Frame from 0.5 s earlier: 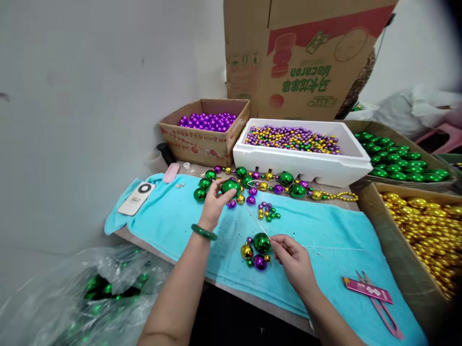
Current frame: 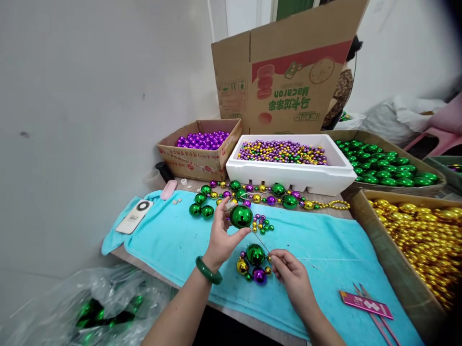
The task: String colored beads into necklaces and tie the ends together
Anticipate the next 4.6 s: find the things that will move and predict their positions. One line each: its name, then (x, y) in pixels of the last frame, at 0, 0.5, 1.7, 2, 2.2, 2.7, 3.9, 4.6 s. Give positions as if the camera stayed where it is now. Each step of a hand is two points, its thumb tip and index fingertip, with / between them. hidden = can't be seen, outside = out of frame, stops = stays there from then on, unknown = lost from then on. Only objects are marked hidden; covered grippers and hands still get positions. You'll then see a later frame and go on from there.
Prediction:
large green bead: (241, 216) (261, 254) (272, 250) (268, 251) (267, 251) (267, 252) (273, 247) (269, 249)
small purple bead: hidden hidden (242, 211) (239, 213) (238, 213) (236, 212) (265, 235) (259, 235)
left hand: (250, 228)/(230, 198) (238, 217)/(241, 213) (239, 212)/(243, 207) (237, 215)/(237, 209) (238, 217)/(237, 209) (238, 218)/(234, 206) (240, 213)/(240, 210) (236, 210)/(236, 204)
right hand: (271, 256)/(269, 257) (271, 266)/(272, 274) (284, 266)/(283, 270) (279, 266)/(278, 269) stops

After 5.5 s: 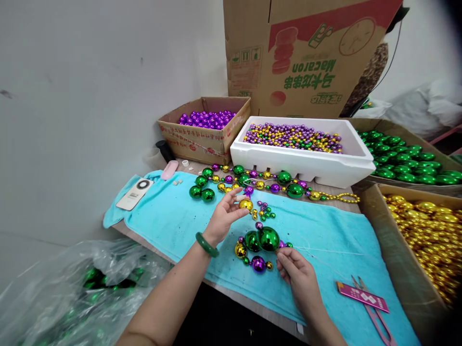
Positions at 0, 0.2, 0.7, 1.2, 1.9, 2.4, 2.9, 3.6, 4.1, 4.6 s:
long beading needle: (257, 222) (256, 221) (223, 197) (194, 183) (190, 171) (166, 140) (189, 147) (192, 153) (158, 152) (258, 179)
multicolored bead strand: (256, 253) (256, 253) (244, 256) (225, 248) (232, 247) (232, 244) (276, 240) (274, 230) (278, 222) (280, 222)
large green bead: (269, 238) (269, 238) (234, 227) (210, 224) (222, 219) (203, 225) (239, 227) hidden hidden (253, 224)
small purple bead: (259, 226) (260, 226) (231, 216) hidden hidden (202, 218) (227, 220) hidden hidden hidden
medium gold bead: (245, 206) (250, 209) (225, 205) (204, 213) (217, 210) (200, 212) (217, 214) (225, 220) (233, 225) hidden
left hand: (249, 210)/(244, 190) (254, 218)/(249, 192) (218, 185)/(223, 187) (193, 170)/(200, 171) (209, 195)/(213, 195) (183, 180)/(187, 180) (196, 185)/(198, 185) (203, 187)/(205, 187) (175, 170)/(178, 171) (264, 215)/(270, 219)
right hand: (278, 253)/(277, 258) (276, 252)/(276, 253) (240, 238)/(242, 232) (212, 212)/(211, 203) (239, 210)/(238, 206) (296, 247)/(293, 248) (361, 241)/(362, 244) (221, 222)/(219, 214) (227, 222)/(225, 212) (262, 222)/(261, 217)

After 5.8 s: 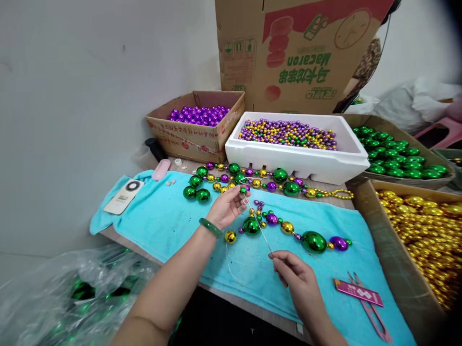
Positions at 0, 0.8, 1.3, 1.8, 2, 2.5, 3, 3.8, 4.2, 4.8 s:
long beading needle: (261, 232) (252, 231) (253, 231) (252, 230) (258, 225) (248, 231) (246, 232) (250, 230) (255, 234) (249, 232)
small green bead: (243, 190) (233, 192) (232, 191) (235, 193) (254, 217) (259, 247) (258, 250) (261, 248) (262, 247) (263, 253)
medium purple bead: (220, 208) (220, 208) (220, 208) (220, 208) (220, 208) (221, 198) (222, 198) (234, 206) (251, 228) (255, 241)
left hand: (240, 187)/(244, 188) (230, 190)/(230, 190) (230, 190)/(229, 189) (234, 193)/(232, 188) (226, 193)/(226, 190) (221, 193)/(225, 199) (218, 190)/(225, 199) (235, 209)/(233, 200) (244, 214)/(248, 211) (255, 211)/(256, 211)
right hand: (273, 258)/(269, 258) (265, 256)/(262, 257) (265, 256)/(262, 257) (264, 253)/(260, 254) (265, 250)/(263, 250) (262, 256)/(262, 259) (262, 257)/(261, 260) (264, 256)/(263, 258) (265, 254)/(265, 257) (266, 259)/(265, 264)

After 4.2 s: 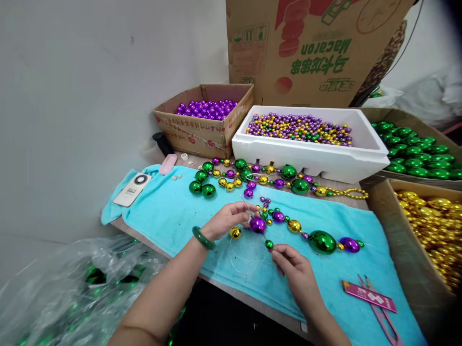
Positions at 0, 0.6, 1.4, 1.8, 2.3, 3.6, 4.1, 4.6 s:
long beading needle: (261, 232) (255, 229) (254, 221) (255, 220) (254, 220) (245, 221) (245, 227) (246, 233)
small green bead: (269, 244) (269, 251) (269, 243) (268, 242) (268, 243) (262, 243) (261, 251) (263, 257)
medium purple bead: (258, 225) (261, 238) (260, 230) (259, 228) (259, 230) (252, 231) (251, 238) (253, 243)
small gold bead: hidden hidden (236, 192) (238, 199) (233, 192) (245, 220) (244, 227) (245, 232)
large green bead: (208, 190) (208, 190) (208, 190) (208, 190) (208, 190) (220, 194) (219, 197) (220, 203)
left hand: (251, 210)/(255, 208) (261, 208)/(263, 208) (233, 191)/(238, 189) (237, 198)/(239, 191) (230, 191)/(233, 188) (218, 187)/(221, 188) (212, 189)/(224, 192) (214, 193)/(225, 196)
right hand: (272, 252)/(271, 255) (272, 257)/(271, 261) (271, 250)/(272, 256) (270, 249)/(270, 252) (271, 251)/(270, 255) (266, 250)/(266, 254) (265, 259)/(265, 260) (267, 266)/(267, 266)

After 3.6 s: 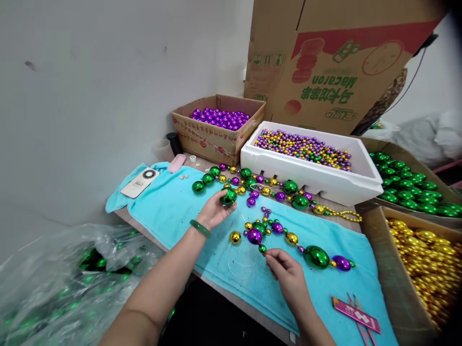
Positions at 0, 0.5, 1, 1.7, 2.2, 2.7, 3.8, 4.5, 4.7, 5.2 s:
long beading needle: (248, 227) (248, 232) (249, 238) (260, 237) (264, 239) (294, 250) (363, 217) (334, 221) (328, 221) (315, 223)
multicolored bead strand: (285, 232) (285, 232) (285, 232) (285, 232) (285, 232) (285, 232) (285, 235) (273, 235) stops
large green bead: (259, 229) (259, 229) (259, 229) (259, 229) (259, 229) (259, 229) (259, 229) (245, 217) stops
medium gold bead: (235, 237) (235, 237) (235, 237) hidden hidden hidden hidden (227, 209) stops
small green bead: (262, 249) (261, 257) (263, 262) (270, 265) (272, 265) hidden hidden hidden hidden hidden
medium purple bead: (254, 236) (253, 243) (254, 248) (265, 251) (268, 255) hidden (255, 270) (234, 239) (229, 232) (219, 217)
small gold bead: (248, 226) (247, 233) (248, 239) (263, 243) (267, 250) hidden (261, 277) hidden hidden hidden
large green bead: (228, 198) (228, 201) (229, 206) (255, 227) (261, 232) (274, 271) (276, 276) (232, 230) (234, 229) (239, 230)
left hand: (227, 192)/(229, 193) (223, 192)/(233, 197) (224, 196)/(233, 201) (259, 233)/(254, 214) (261, 225)/(263, 220) (302, 239)/(316, 241) (264, 286)/(273, 254) (224, 225)/(220, 227) (222, 225)/(226, 224) (262, 209)/(265, 211)
right hand: (266, 256)/(264, 260) (264, 264)/(263, 266) (266, 270)/(266, 272) (271, 269)/(270, 271) (273, 270)/(273, 257) (288, 263)/(283, 253) (332, 258)/(331, 255) unknown

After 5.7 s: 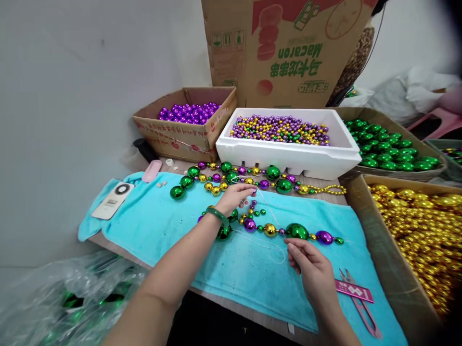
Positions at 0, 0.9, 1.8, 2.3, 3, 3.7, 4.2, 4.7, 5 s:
long beading needle: (276, 221) (264, 225) (251, 220) (254, 226) (308, 240) (260, 238) (261, 238) (266, 235) (269, 235)
small purple bead: (253, 193) (249, 203) (266, 239) (267, 243) (330, 253) (278, 258) (275, 257) (280, 253) (282, 251)
medium gold bead: (224, 186) (224, 186) (222, 190) (222, 194) (221, 203) (227, 208) (240, 216) (249, 213) (251, 212)
left hand: (254, 191)/(257, 188) (248, 202)/(252, 198) (227, 196)/(226, 185) (227, 198)/(226, 188) (213, 197)/(223, 202) (220, 202)/(232, 206) (243, 223)/(243, 207) (254, 225)/(254, 205) (254, 220)/(257, 205)
right hand: (288, 245)/(285, 242) (278, 247)/(277, 246) (271, 247)/(269, 246) (271, 251)/(269, 251) (333, 266)/(332, 260) (284, 269)/(281, 267) (279, 263)/(277, 265) (283, 260)/(283, 261) (288, 258)/(286, 260)

